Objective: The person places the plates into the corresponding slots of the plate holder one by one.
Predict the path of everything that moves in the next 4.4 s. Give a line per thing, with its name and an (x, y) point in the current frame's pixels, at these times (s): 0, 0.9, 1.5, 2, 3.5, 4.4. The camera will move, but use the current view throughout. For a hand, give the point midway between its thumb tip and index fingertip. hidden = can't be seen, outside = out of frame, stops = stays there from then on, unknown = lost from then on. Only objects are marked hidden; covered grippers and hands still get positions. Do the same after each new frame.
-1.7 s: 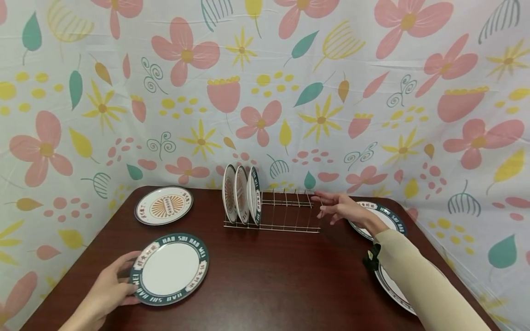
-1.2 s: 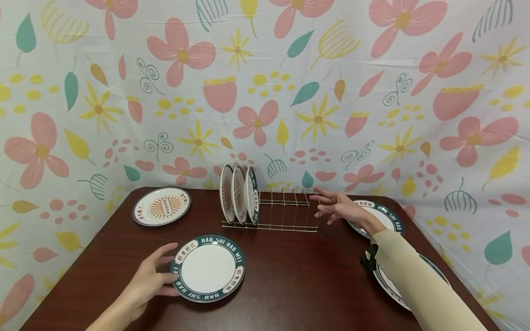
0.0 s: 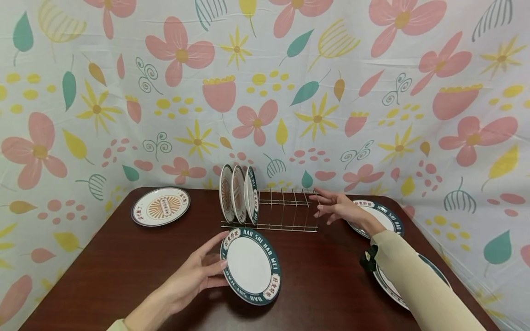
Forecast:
white plate with teal lettered rim: (250, 267) (261, 241) (266, 253) (262, 218) (268, 199) (271, 189)
left hand: (237, 246) (252, 220) (255, 227) (258, 192) (283, 178) (283, 187)

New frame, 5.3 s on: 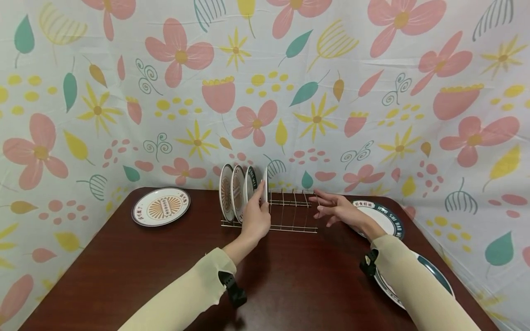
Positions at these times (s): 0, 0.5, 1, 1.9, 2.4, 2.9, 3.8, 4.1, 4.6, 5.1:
white plate with teal lettered rim: (266, 189) (264, 190) (262, 193) (248, 191) stops
white plate with orange sunburst: (161, 207) (161, 207) (161, 207) (161, 207) (161, 207) (161, 207) (160, 210) (166, 218) (166, 218) (162, 222)
left hand: (274, 191) (272, 194) (270, 196) (215, 226) (153, 217) (142, 216) (140, 220) (143, 220) (154, 224) (151, 223)

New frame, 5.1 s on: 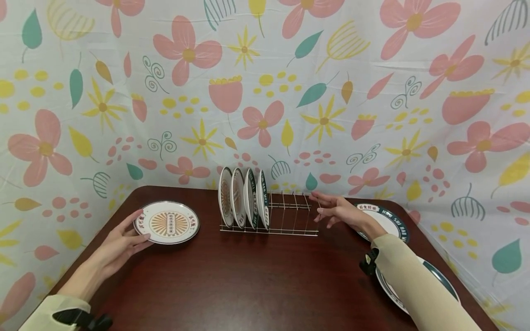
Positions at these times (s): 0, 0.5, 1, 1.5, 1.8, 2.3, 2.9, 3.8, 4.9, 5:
white plate with orange sunburst: (166, 222) (164, 231) (182, 233) (225, 225) (249, 220) (263, 205) (270, 198) (283, 209) (278, 198) (278, 197)
left hand: (154, 223) (146, 228) (160, 231) (206, 218) (231, 209) (260, 194) (279, 185) (299, 194) (289, 190) (289, 191)

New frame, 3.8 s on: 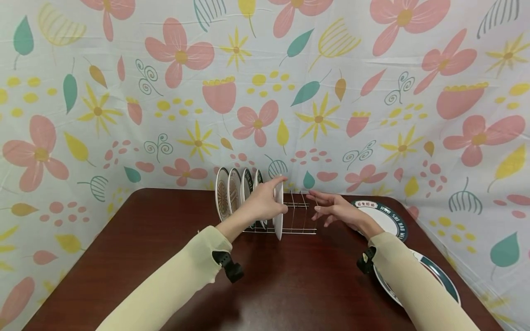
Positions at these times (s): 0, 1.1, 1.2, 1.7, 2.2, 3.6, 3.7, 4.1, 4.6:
white plate with orange sunburst: (279, 208) (274, 197) stops
left hand: (295, 193) (285, 189) (285, 190) (283, 193) (281, 196) (222, 198) (223, 198) (225, 198) (238, 206)
right hand: (319, 198) (320, 199) (320, 199) (320, 199) (320, 199) (379, 228) (386, 232) (397, 242) (375, 233)

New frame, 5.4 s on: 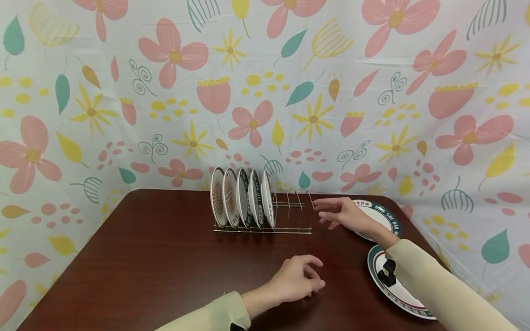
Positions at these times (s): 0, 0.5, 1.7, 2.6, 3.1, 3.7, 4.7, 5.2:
teal-rimmed plate with red ring: (399, 287) (399, 287) (404, 285) (329, 289) (319, 289) stops
white plate with teal lettered rim: (374, 219) (374, 219) (374, 219) (374, 219) (374, 219) (374, 219) (369, 227) (363, 254)
left hand: (333, 276) (341, 278) (296, 248) (219, 217) (215, 201) stops
right hand: (325, 209) (332, 213) (424, 262) (363, 273) (397, 249) (413, 229) (411, 237) unknown

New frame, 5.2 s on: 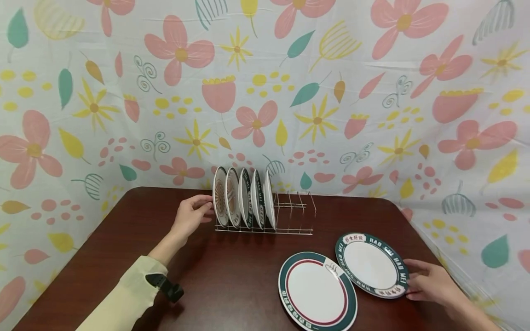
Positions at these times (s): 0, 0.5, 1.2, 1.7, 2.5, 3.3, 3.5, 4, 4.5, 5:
teal-rimmed plate with red ring: (318, 291) (288, 301) (222, 312) (197, 316) (178, 296) (169, 272) stops
white plate with teal lettered rim: (365, 255) (358, 287) (297, 288) (272, 285) (261, 282) (261, 281) (261, 281) (263, 282) stops
left hand: (221, 201) (220, 207) (220, 266) (212, 280) (185, 258) (179, 240) (213, 266) (238, 276) (243, 270) (250, 270)

